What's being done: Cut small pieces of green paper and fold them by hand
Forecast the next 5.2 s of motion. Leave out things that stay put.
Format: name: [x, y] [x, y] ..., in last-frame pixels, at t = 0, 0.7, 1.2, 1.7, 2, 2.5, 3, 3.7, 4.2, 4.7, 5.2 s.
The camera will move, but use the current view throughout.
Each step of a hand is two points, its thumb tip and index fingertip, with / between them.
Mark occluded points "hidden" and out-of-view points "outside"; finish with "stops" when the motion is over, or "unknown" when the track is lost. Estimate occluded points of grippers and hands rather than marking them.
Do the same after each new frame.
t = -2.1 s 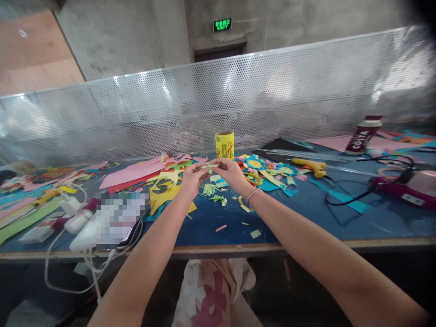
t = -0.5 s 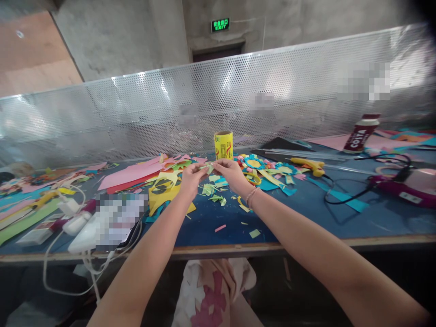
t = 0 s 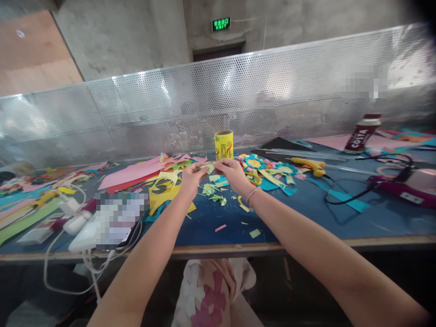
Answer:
right hand: [213, 163]/[214, 167] [211, 165]/[213, 167] [210, 166]/[212, 168] [209, 166]/[212, 168] [209, 167]/[212, 168] [210, 168]/[213, 170] [210, 174]/[206, 168] [212, 168]/[211, 169] stops

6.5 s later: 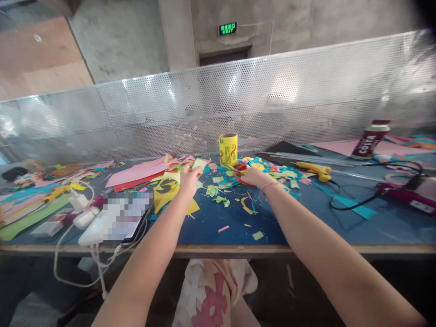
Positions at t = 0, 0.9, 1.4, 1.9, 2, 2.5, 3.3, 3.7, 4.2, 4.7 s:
red-handled scissors: [239, 173] [221, 180] [221, 179] [220, 179] [219, 178] [219, 178] [219, 177] [218, 175] [238, 174] hidden
left hand: [203, 167]/[200, 163] [195, 162]/[192, 159] [197, 163]/[196, 163] [197, 163]/[195, 162] [196, 162]/[194, 162] [198, 162]/[195, 163] [203, 165]/[200, 164] [201, 166]/[196, 164] [199, 167]/[197, 166] [204, 171]/[205, 166]
right hand: [237, 176]/[244, 179] [211, 179]/[213, 182] [210, 178]/[210, 180] [209, 176]/[212, 183] [209, 176]/[213, 184] [207, 177]/[219, 188] [208, 174]/[219, 184] [209, 173]/[219, 184] [237, 178]/[242, 178] unknown

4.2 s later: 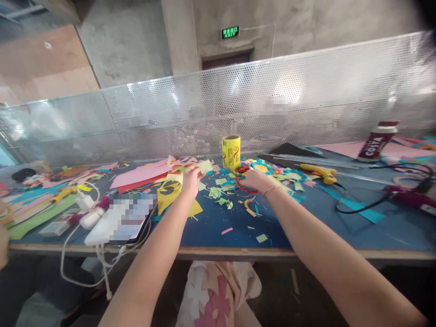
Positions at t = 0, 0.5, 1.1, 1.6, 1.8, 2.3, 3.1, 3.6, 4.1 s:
small light green paper piece: [205, 167] [209, 169] [217, 171] [217, 171] [217, 171] [217, 171] [216, 170] [217, 173] [216, 169]
left hand: [202, 168]/[200, 168] [207, 173]/[207, 168] [216, 173]/[215, 172] [213, 174]/[213, 172] [214, 172]/[212, 172] [217, 172]/[213, 171] [219, 175]/[216, 172] [216, 172]/[216, 175] [214, 169]/[213, 170]

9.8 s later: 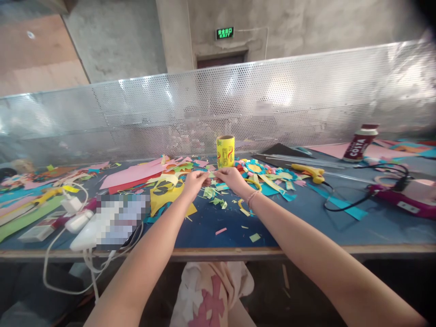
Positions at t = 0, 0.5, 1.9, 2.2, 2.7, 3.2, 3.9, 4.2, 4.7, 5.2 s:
left hand: [211, 171]/[210, 176] [211, 173]/[211, 175] [211, 175]/[208, 180] [207, 175]/[207, 178] [208, 172]/[210, 177] [211, 178]/[213, 179] [208, 180]/[210, 179] [208, 179]/[211, 178] [213, 180]/[214, 175] [210, 171]/[211, 173]
right hand: [211, 173]/[214, 178] [212, 174]/[214, 178] [212, 175]/[215, 179] [210, 181]/[206, 173] [212, 176]/[208, 177] [215, 176]/[212, 179] [215, 178]/[211, 180] [216, 178]/[213, 180] [216, 177]/[213, 177] [211, 176]/[213, 174]

